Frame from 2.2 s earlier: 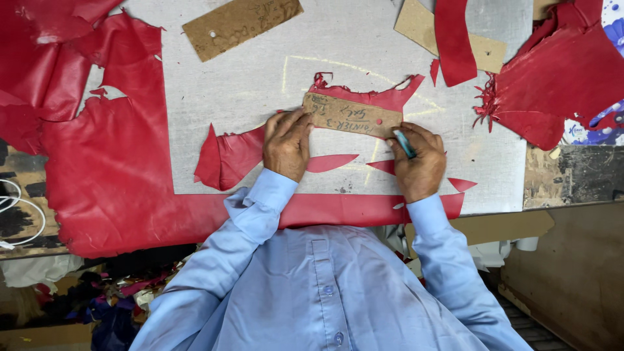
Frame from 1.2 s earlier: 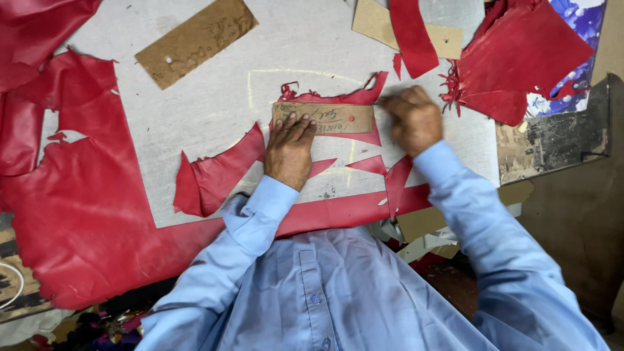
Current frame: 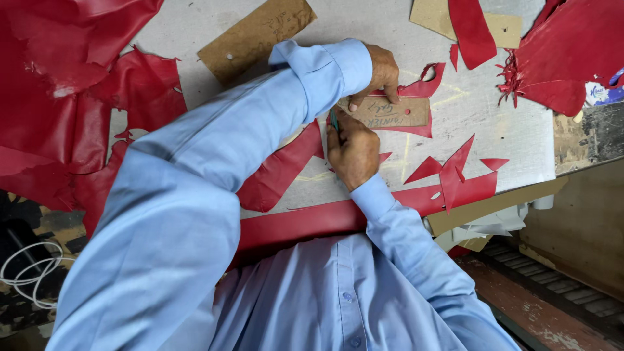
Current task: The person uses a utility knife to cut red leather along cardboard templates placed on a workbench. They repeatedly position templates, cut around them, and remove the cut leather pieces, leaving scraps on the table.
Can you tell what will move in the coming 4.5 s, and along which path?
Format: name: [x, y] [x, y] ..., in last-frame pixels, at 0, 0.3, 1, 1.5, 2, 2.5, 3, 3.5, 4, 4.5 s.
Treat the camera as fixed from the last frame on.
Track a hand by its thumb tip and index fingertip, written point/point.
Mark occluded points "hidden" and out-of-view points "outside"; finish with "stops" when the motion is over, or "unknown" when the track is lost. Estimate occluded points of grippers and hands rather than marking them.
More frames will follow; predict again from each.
teal utility knife: [333, 121] [327, 120] [410, 128] [466, 134] [466, 183] [605, 86] [336, 162] [455, 226] [434, 181] [510, 193]
brown rectangular cardboard template with writing: [382, 112] [383, 107] [365, 116] [372, 119] [408, 164] [542, 120] [578, 122] stops
large ragged red leather hide: [132, 127] [132, 127] [132, 127] [132, 127] [132, 127] [132, 127] [132, 127] [132, 127] [132, 127] [217, 230]
creased red leather offcut: [275, 175] [275, 175] [275, 175] [275, 175] [275, 175] [222, 216] [238, 187] [242, 195] [410, 168] hidden
rectangular red leather piece: hidden hidden hidden hidden [449, 126] [520, 145] [555, 144] stops
thin frayed red leather scrap: [419, 85] [419, 85] [419, 85] [419, 85] [419, 85] [419, 85] [303, 140] [496, 269] hidden hidden
leaf-shaped red leather scrap: [384, 157] [384, 157] [384, 157] [384, 157] [384, 157] [384, 157] [305, 195] hidden hidden hidden
left hand: [345, 107]/[395, 104] [349, 108]/[388, 104] [338, 105]/[382, 103] [366, 133]/[377, 102] [453, 186]/[466, 147] [285, 172]/[276, 157] [202, 203]/[189, 198] [244, 215]/[209, 188] [397, 176]/[393, 155] [261, 178]/[223, 158]
right hand: [332, 131]/[337, 110] [326, 137]/[327, 125] [371, 141]/[352, 131] [468, 145]/[467, 135] [450, 178]/[453, 162] [544, 107]/[575, 95] [329, 173]/[327, 159] [460, 241]/[450, 226] [435, 175]/[439, 163] [489, 206]/[508, 180]

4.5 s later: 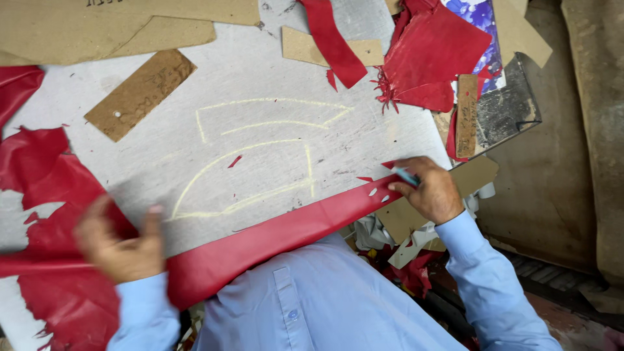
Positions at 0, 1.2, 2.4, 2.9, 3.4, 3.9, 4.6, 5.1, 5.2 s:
teal utility knife: [406, 176] outside [343, 129] [363, 125] stops
curved beige cardboard template: [332, 49] [332, 49] [332, 49] [332, 49] [332, 49] [332, 49] [332, 49] [289, 42] [298, 41]
large ragged red leather hide: [83, 273] [117, 271] [146, 206] [146, 216] [142, 218] [160, 202] [155, 190] stops
curved red leather strip: [330, 41] [330, 41] [330, 41] [330, 41] [330, 41] [330, 41] [320, 45] [302, 32] [307, 30]
left hand: [169, 214]/[121, 203] [162, 323]/[150, 323] [112, 194]/[90, 189] [92, 194]/[81, 188] [88, 275]/[37, 276] [128, 241]/[67, 211] [333, 242]/[328, 177] [258, 219]/[225, 165] [260, 223]/[227, 169]
right hand: [390, 192]/[399, 166] [26, 185]/[4, 149] [329, 141]/[343, 132] [179, 245]/[170, 170] [191, 148]/[193, 90] [179, 262]/[168, 195] [328, 102]/[345, 70] [324, 53]/[325, 23] [328, 39]/[329, 11]

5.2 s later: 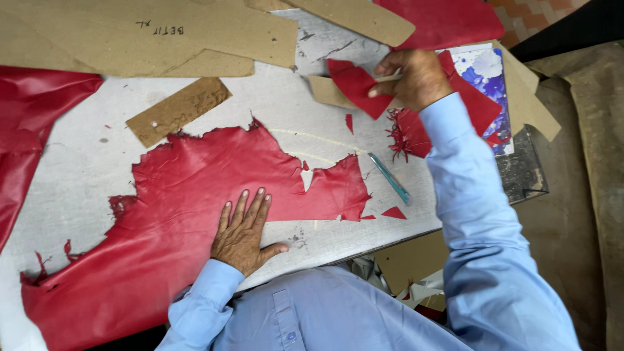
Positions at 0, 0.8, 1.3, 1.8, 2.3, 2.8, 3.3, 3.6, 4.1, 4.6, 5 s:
teal utility knife: [389, 177] [389, 177] [389, 177] [389, 177] [389, 177] [389, 177] [389, 177] [389, 177] [389, 177] [392, 166] [274, 192]
curved beige cardboard template: [346, 94] [304, 205] [306, 201] [307, 199] [299, 197] [300, 200] [307, 204] [302, 197] [300, 199] [295, 206] [304, 204]
curved red leather strip: [359, 87] [347, 135] stops
left hand: [289, 249]/[267, 194] [275, 224]/[262, 183] [274, 217]/[269, 196] [280, 217]/[288, 202] [303, 223]/[319, 204] [304, 228]/[319, 206] [298, 220]/[292, 202] [292, 212]/[284, 193] [290, 214]/[284, 196] [280, 223]/[290, 206] [283, 224]/[286, 213]
right hand: [376, 96]/[381, 75] [332, 190]/[336, 183] [343, 215]/[345, 200] [342, 214]/[345, 200] [330, 193]/[330, 181] [306, 162]/[314, 159] [346, 217]/[345, 204] [357, 200]/[353, 180] [344, 211]/[343, 194] [400, 174]/[398, 161] [291, 197]/[278, 184]

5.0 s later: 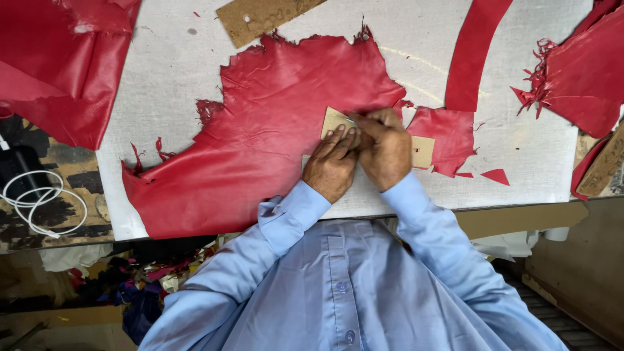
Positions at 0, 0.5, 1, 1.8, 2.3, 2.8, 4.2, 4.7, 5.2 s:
teal utility knife: [351, 121] [438, 137] [515, 151] [428, 173] [304, 126] [303, 119] [460, 170] [426, 166] [554, 142]
curved beige cardboard template: [378, 142] [371, 135] [366, 140] [364, 142] [372, 142] [376, 145] [372, 142] [341, 189] [341, 189]
curved red leather strip: hidden hidden hidden hidden hidden hidden hidden [371, 156] [464, 156]
left hand: [349, 159]/[355, 148] [347, 154]/[350, 145] [346, 148]/[353, 140] [356, 125]/[400, 138] [347, 126]/[398, 139] [347, 128]/[396, 141] [343, 134]/[387, 133] [351, 168]/[359, 136] [447, 183]/[458, 158]
right hand: [368, 131]/[358, 113] [364, 127]/[355, 113] [506, 160]/[502, 147] [422, 191]/[419, 177] [310, 143]/[322, 122] [309, 132]/[315, 120] [465, 176]/[456, 164] [398, 166]/[404, 150] [483, 166]/[472, 132]

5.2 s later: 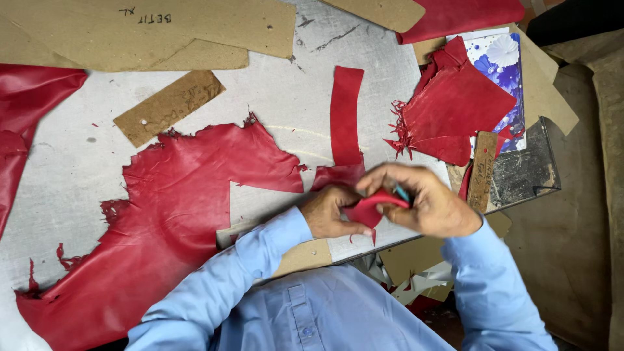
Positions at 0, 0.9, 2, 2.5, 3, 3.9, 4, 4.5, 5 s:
teal utility knife: [401, 193] [356, 64] [375, 81] [378, 105] [327, 148] [371, 113] [367, 112] [378, 80] [397, 93]
curved red leather strip: [344, 115] [336, 99] [330, 103] [317, 144] [297, 160] [320, 144] [318, 143] [326, 110] outside
curved red leather strip: [371, 207] [316, 153] [295, 162] [315, 134] [297, 153] [320, 144] [319, 143] [325, 110] outside
left hand: [368, 233]/[371, 207] [309, 194]/[282, 148] [242, 179]/[234, 148] [294, 170]/[295, 158] [292, 162]/[295, 145] [292, 162]/[286, 144] [291, 165]/[285, 144] [289, 173]/[271, 136] [271, 252]/[269, 212]
right hand: [385, 213]/[364, 188] [333, 84]/[343, 77] [353, 89]/[359, 83] [346, 119]/[346, 111] [308, 165]/[305, 130] [348, 130]/[362, 115] [350, 129]/[361, 114] [361, 78]/[375, 74] [387, 96]/[385, 89]

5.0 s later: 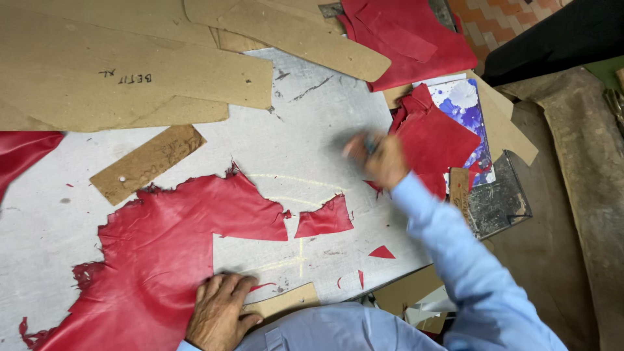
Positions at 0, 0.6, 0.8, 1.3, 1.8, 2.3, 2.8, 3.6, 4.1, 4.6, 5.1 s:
teal utility knife: [370, 146] [337, 320] [442, 329] [486, 330] [329, 253] [343, 266] [273, 195] stops
curved beige cardboard template: [273, 305] [295, 312] [371, 271] hidden hidden hidden hidden hidden hidden hidden hidden
large ragged red leather hide: [156, 268] [156, 268] [156, 268] [156, 268] [156, 268] [156, 268] [165, 311] [246, 216] [253, 209] [221, 133] [232, 215]
small squarish red leather offcut: [325, 218] [325, 218] [325, 218] [325, 218] [349, 202] hidden hidden hidden hidden hidden hidden
left hand: [259, 315]/[255, 272] [269, 314]/[257, 305] [273, 285]/[263, 284] [332, 283]/[326, 279] [144, 334]/[139, 343] outside outside [101, 310]/[29, 303] [84, 273]/[77, 274] outside [55, 306]/[45, 313]
right hand: [361, 149]/[358, 143] [330, 317]/[327, 301] [413, 313]/[413, 307] [466, 307]/[470, 320] [331, 240]/[335, 220] [359, 260]/[349, 252] [173, 244]/[174, 210] [425, 203]/[426, 208] [427, 200]/[428, 196] [431, 158]/[431, 146] [416, 218]/[418, 203]

